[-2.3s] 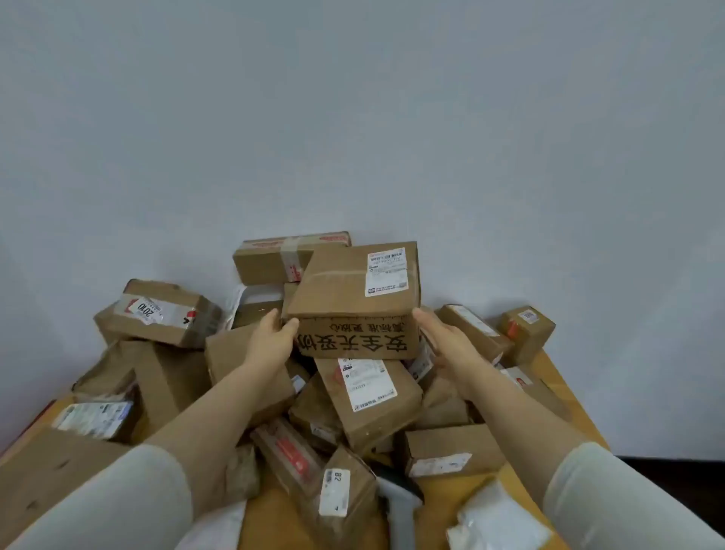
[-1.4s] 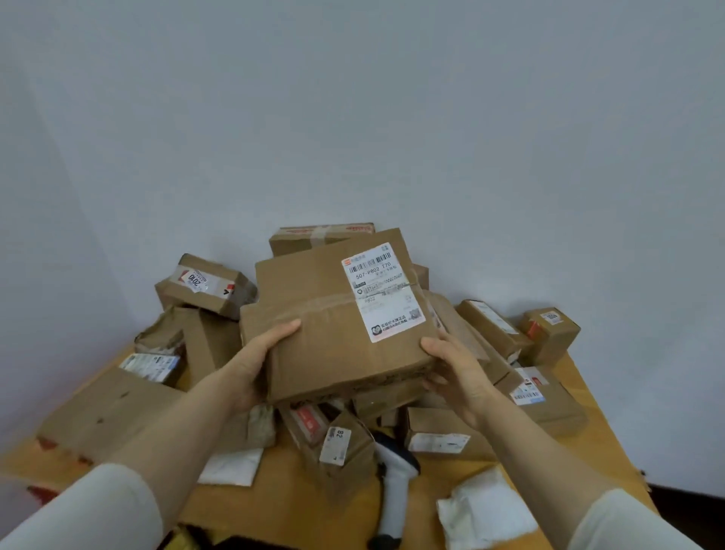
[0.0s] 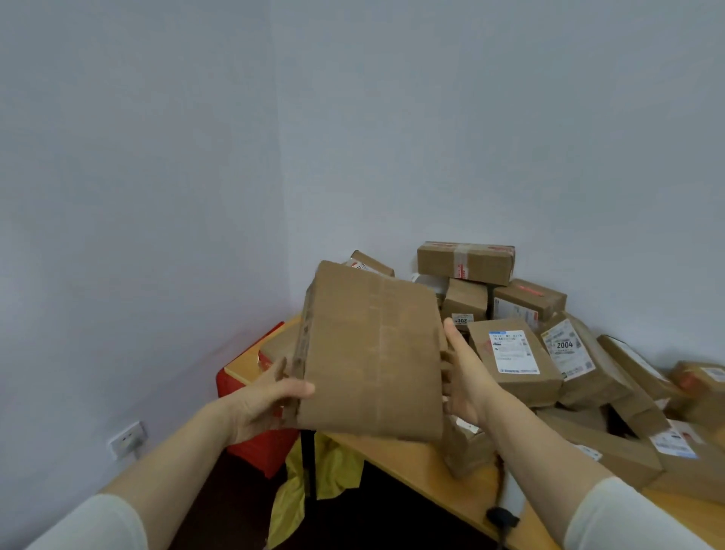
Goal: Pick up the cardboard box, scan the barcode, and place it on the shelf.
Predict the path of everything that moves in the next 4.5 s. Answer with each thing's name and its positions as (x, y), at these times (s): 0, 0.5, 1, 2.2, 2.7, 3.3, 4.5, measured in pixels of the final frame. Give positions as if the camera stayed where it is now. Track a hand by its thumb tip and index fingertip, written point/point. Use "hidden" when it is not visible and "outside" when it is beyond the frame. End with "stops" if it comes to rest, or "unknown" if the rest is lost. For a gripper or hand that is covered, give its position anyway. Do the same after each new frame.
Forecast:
large cardboard box with 5006 sticker: (372, 352) (365, 392) (379, 413) (385, 413) (393, 402) (389, 405) (396, 414)
gray and black barcode scanner: (511, 496) (511, 496) (511, 496) (526, 476) (512, 433) (504, 440) (502, 414)
left hand: (321, 406)/(306, 357) (314, 342)/(327, 363) (351, 425)/(312, 367) (373, 438)/(361, 355) (387, 444)/(369, 351) (387, 455)/(370, 358) (393, 466)/(373, 367)
right hand: (442, 317)/(422, 349) (434, 344)/(412, 362) (434, 394)/(431, 393) (512, 479)/(518, 476) (492, 439)/(496, 432) (477, 446)/(482, 446) (478, 437)/(489, 433)

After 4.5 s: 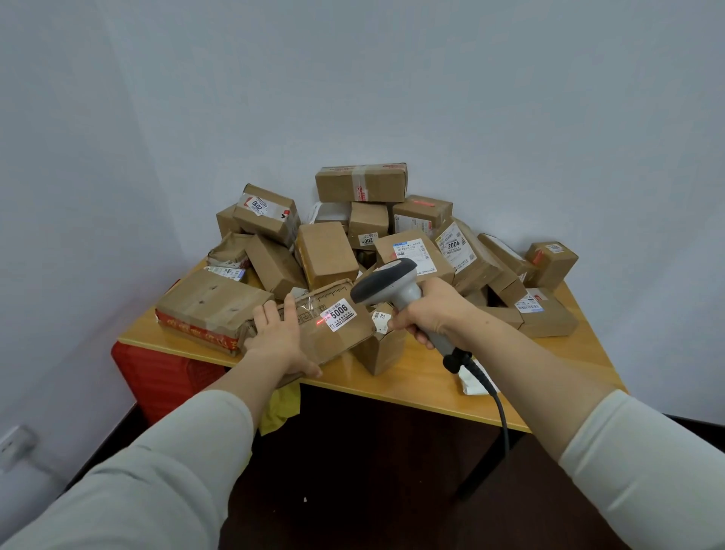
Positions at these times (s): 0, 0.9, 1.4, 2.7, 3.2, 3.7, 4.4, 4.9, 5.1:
large cardboard box with 5006 sticker: (317, 329) (318, 328) (317, 329) (302, 371) (301, 377) (289, 386) outside hidden hidden
gray and black barcode scanner: (408, 304) (406, 302) (407, 304) (358, 332) (363, 357) (405, 368) outside hidden hidden
left hand: (322, 373)/(287, 292) (321, 374)/(286, 293) (321, 375)/(287, 294) (248, 351)/(231, 374) (270, 383)/(285, 398) (254, 406)/(268, 412) outside unknown
right hand: (390, 325)/(399, 320) (389, 322)/(398, 317) (388, 325)/(399, 319) (343, 334)/(355, 335) (347, 369)/(366, 364) (380, 383)/(393, 379) outside unknown

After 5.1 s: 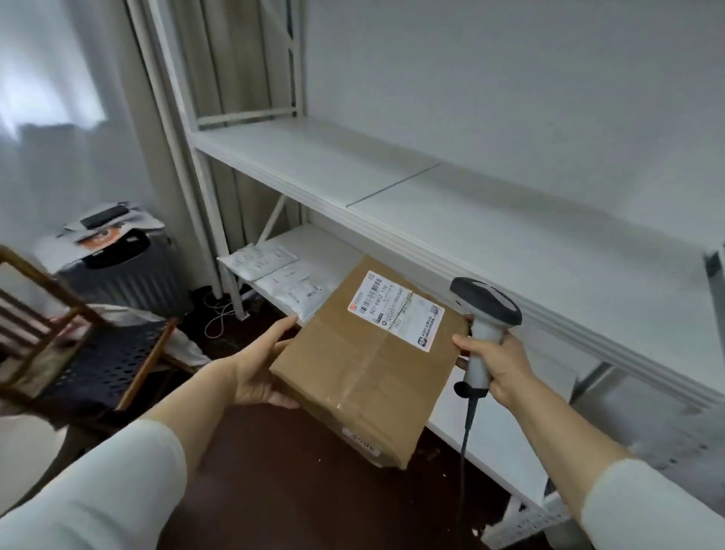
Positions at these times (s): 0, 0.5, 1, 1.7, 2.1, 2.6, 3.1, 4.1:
large cardboard box with 5006 sticker: (372, 361) (284, 209) (282, 141) (270, 107) (277, 93) (282, 92) (281, 94) hidden
gray and black barcode scanner: (483, 331) (375, 184) (344, 126) (303, 109) (307, 113) (318, 126) (320, 129) (418, 217)
left hand: (297, 317)/(313, 348) (231, 184)/(237, 207) (256, 126)/(238, 121) (286, 120)/(286, 101) (276, 108)/(284, 96) (282, 109)/(290, 101) (288, 106)/(292, 101) (412, 224)/(441, 193)
right hand: (450, 342)/(459, 323) (352, 190)/(363, 185) (326, 126)/(335, 128) (285, 106)/(296, 111) (295, 114)/(299, 115) (305, 126)/(312, 127) (307, 126)/(316, 130) (408, 209)/(413, 210)

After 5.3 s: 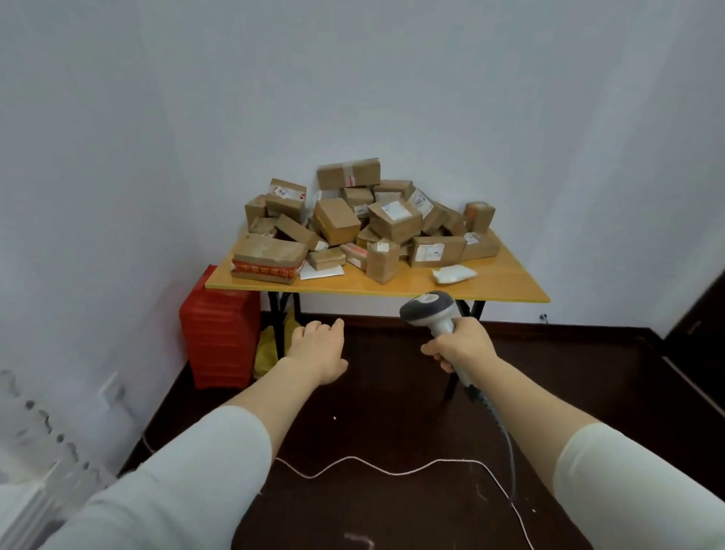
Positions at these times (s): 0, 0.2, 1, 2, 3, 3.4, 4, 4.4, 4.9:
gray and black barcode scanner: (442, 331) (431, 284) (330, 238) (300, 223) (308, 253) (312, 257) (296, 254) (284, 253) (291, 228)
flat cardboard box with red tape: (268, 257) (268, 257) (271, 250) (262, 257) (257, 273) (258, 281) (250, 277) (258, 275) (256, 251)
left hand: (347, 357)/(339, 313) (354, 313)/(344, 280) (267, 257)/(261, 254) (233, 229)/(232, 242) (206, 252)/(224, 276) (232, 259)/(237, 271) (246, 265)/(219, 292) (235, 257)/(224, 285) (256, 243)/(249, 251)
right hand: (424, 348)/(432, 343) (416, 297)/(424, 292) (317, 242)/(321, 241) (287, 221)/(295, 225) (297, 263)/(299, 259) (301, 267)/(305, 263) (282, 256)/(290, 258) (270, 253)/(278, 257) (279, 233)/(284, 232)

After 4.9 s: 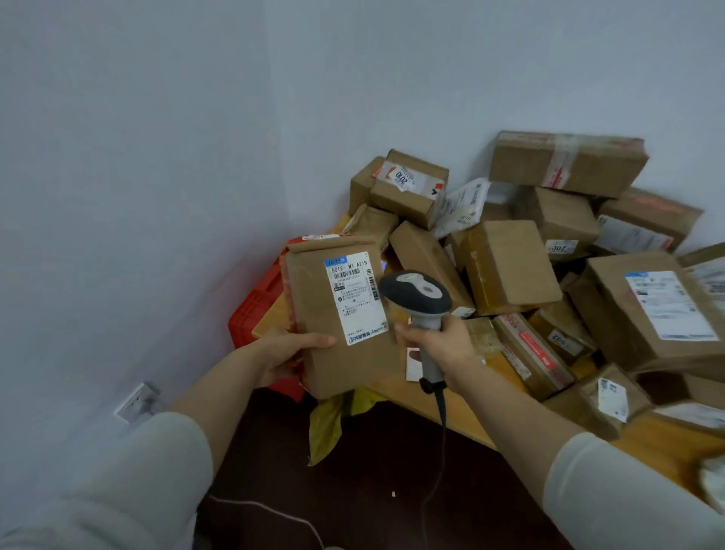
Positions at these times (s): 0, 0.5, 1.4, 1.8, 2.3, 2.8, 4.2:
gray and black barcode scanner: (424, 321) (474, 313) (492, 328) (488, 490) hidden hidden hidden
flat cardboard box with red tape: (342, 315) (356, 284) (363, 318) outside hidden hidden hidden
left hand: (340, 346)/(326, 329) (363, 319)/(335, 298) (363, 368)/(341, 331) outside unknown
right hand: (395, 326)/(406, 322) (435, 321)/(452, 321) (451, 321)/(464, 311) (444, 535)/(445, 475) unknown

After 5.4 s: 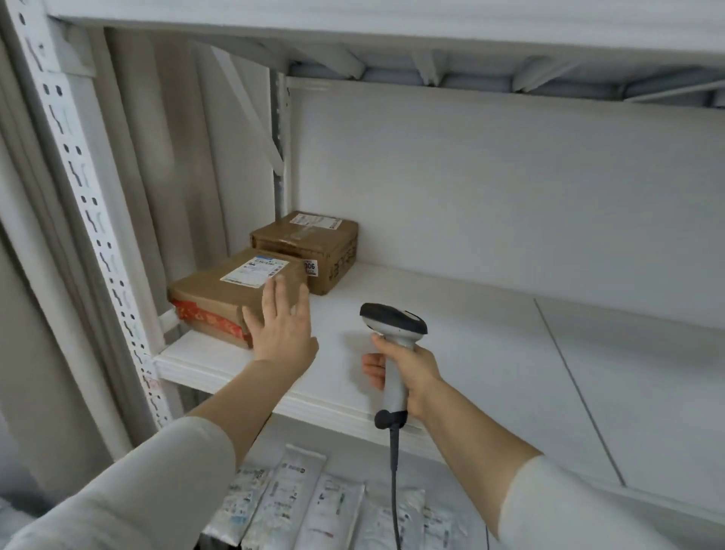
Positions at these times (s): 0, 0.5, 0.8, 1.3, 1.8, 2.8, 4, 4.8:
gray and black barcode scanner: (394, 355) outside hidden hidden hidden hidden hidden hidden
left hand: (314, 333)/(300, 281) outside outside unknown
right hand: (367, 339)/(371, 348) outside unknown

